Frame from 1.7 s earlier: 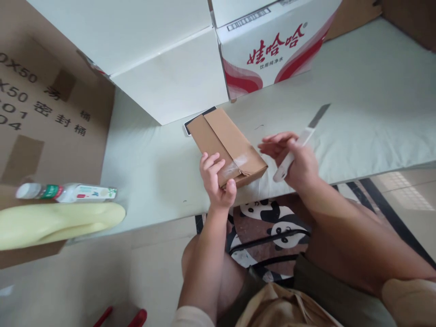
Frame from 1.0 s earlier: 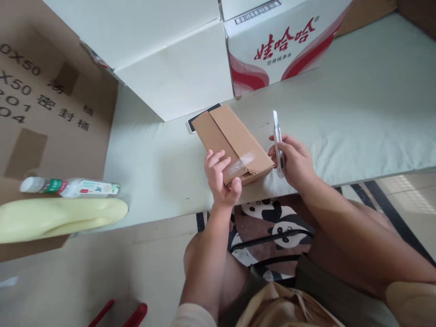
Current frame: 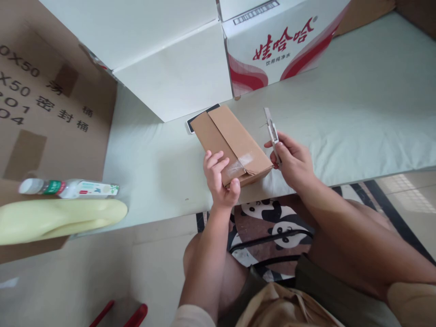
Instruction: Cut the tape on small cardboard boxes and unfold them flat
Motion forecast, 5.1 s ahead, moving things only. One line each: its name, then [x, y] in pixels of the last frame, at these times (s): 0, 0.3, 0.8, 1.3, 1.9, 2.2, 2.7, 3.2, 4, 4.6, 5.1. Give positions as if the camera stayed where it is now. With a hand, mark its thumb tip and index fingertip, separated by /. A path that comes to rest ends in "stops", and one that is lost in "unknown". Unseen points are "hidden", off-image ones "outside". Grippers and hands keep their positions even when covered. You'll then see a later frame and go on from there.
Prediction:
white utility knife: [274, 139] [275, 137] [278, 139] [300, 153] [311, 181] [309, 178] [305, 172] [302, 171] [299, 202] [275, 207] [270, 214]
right hand: [272, 142]/[267, 133] [274, 142]/[266, 132] [280, 144]/[272, 140] [281, 142]/[280, 148] [289, 170]/[279, 180] [305, 174]/[277, 173] [289, 162]/[280, 164] [284, 162]/[287, 166] [278, 192]/[285, 201] [258, 199]/[263, 205] [249, 204]/[247, 209]

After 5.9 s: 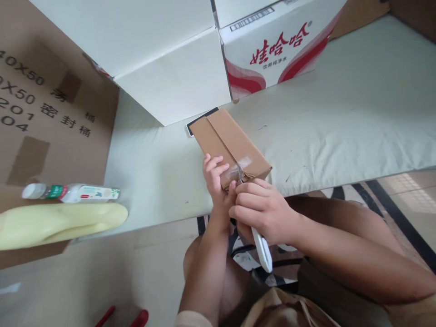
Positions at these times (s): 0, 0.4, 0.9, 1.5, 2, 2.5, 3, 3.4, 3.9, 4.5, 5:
white utility knife: [254, 227] [263, 221] [264, 228] [275, 240] [260, 219] [253, 217] [273, 229] [304, 223] [322, 156] [272, 152] [275, 149]
right hand: [236, 211]/[235, 217] [241, 211]/[239, 218] [242, 217]/[240, 223] [251, 231]/[250, 237] [239, 204]/[236, 211] [237, 197]/[233, 204] [248, 213]/[243, 221] [280, 217]/[261, 218] [350, 133]/[300, 146] [272, 162]/[263, 147] [279, 162]/[270, 147]

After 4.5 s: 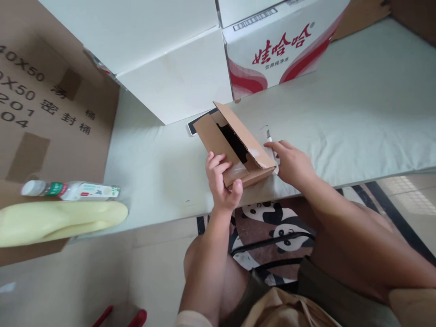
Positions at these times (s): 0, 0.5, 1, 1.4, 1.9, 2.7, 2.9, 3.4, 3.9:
small brown cardboard box: [234, 146] [233, 146] [233, 146] [233, 146] [222, 146] [218, 146] [217, 143] [224, 143] [226, 142]
left hand: [240, 180]/[233, 166] [241, 180]/[232, 166] [241, 180]/[232, 165] [242, 181]/[225, 162] [206, 170]/[199, 161] [190, 163]/[190, 158] [194, 165]/[194, 161] [195, 163]/[196, 167] [195, 165]/[180, 167]
right hand: [273, 161]/[264, 147] [281, 161]/[272, 147] [269, 156]/[258, 149] [257, 174]/[255, 148] [249, 183]/[244, 157] [249, 182]/[243, 161] [248, 185]/[245, 148] [247, 182]/[246, 175] [252, 172]/[252, 172]

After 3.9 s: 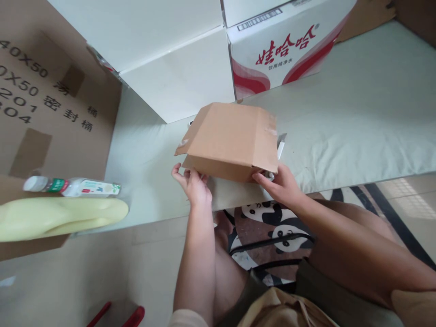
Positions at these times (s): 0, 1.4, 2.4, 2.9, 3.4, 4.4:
left hand: [197, 164]/[182, 166] [184, 163]/[187, 153] [179, 164]/[187, 156] [181, 163]/[195, 157] [190, 160]/[199, 154] [187, 159]/[199, 153]
right hand: [253, 173]/[253, 172] [249, 177]/[243, 173] [246, 182]/[239, 180] [245, 185]/[239, 185] [244, 189]/[232, 189] [246, 189]/[234, 184]

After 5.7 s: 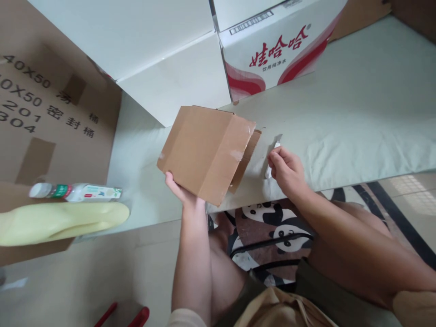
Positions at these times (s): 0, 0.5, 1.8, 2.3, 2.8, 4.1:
small brown cardboard box: [206, 153] [220, 155] hidden [214, 150] [225, 152] [236, 170]
left hand: [167, 170]/[181, 155] [179, 166]/[191, 156] unknown
right hand: [268, 151]/[269, 163] [271, 152]/[270, 154] [265, 157]/[265, 157] [245, 181]/[243, 169] [246, 172]/[248, 163] [271, 170]/[274, 151]

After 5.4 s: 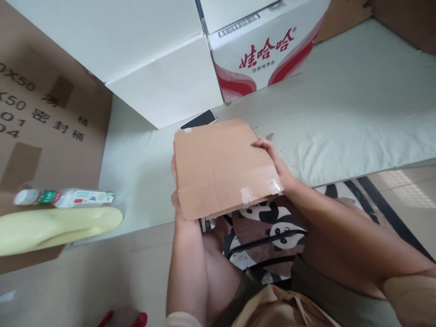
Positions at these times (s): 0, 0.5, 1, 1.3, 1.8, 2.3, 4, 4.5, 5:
small brown cardboard box: [225, 167] [221, 163] [216, 164] [216, 156] [219, 146] [223, 143] [214, 176] [230, 136] [221, 141]
right hand: [251, 181]/[252, 146] [244, 179]/[248, 143] [246, 181]/[239, 159] [265, 163]/[252, 139] [252, 163]/[254, 151] [250, 156]/[262, 132] [290, 139]/[263, 157] [280, 134]/[269, 156] [256, 145]/[270, 123]

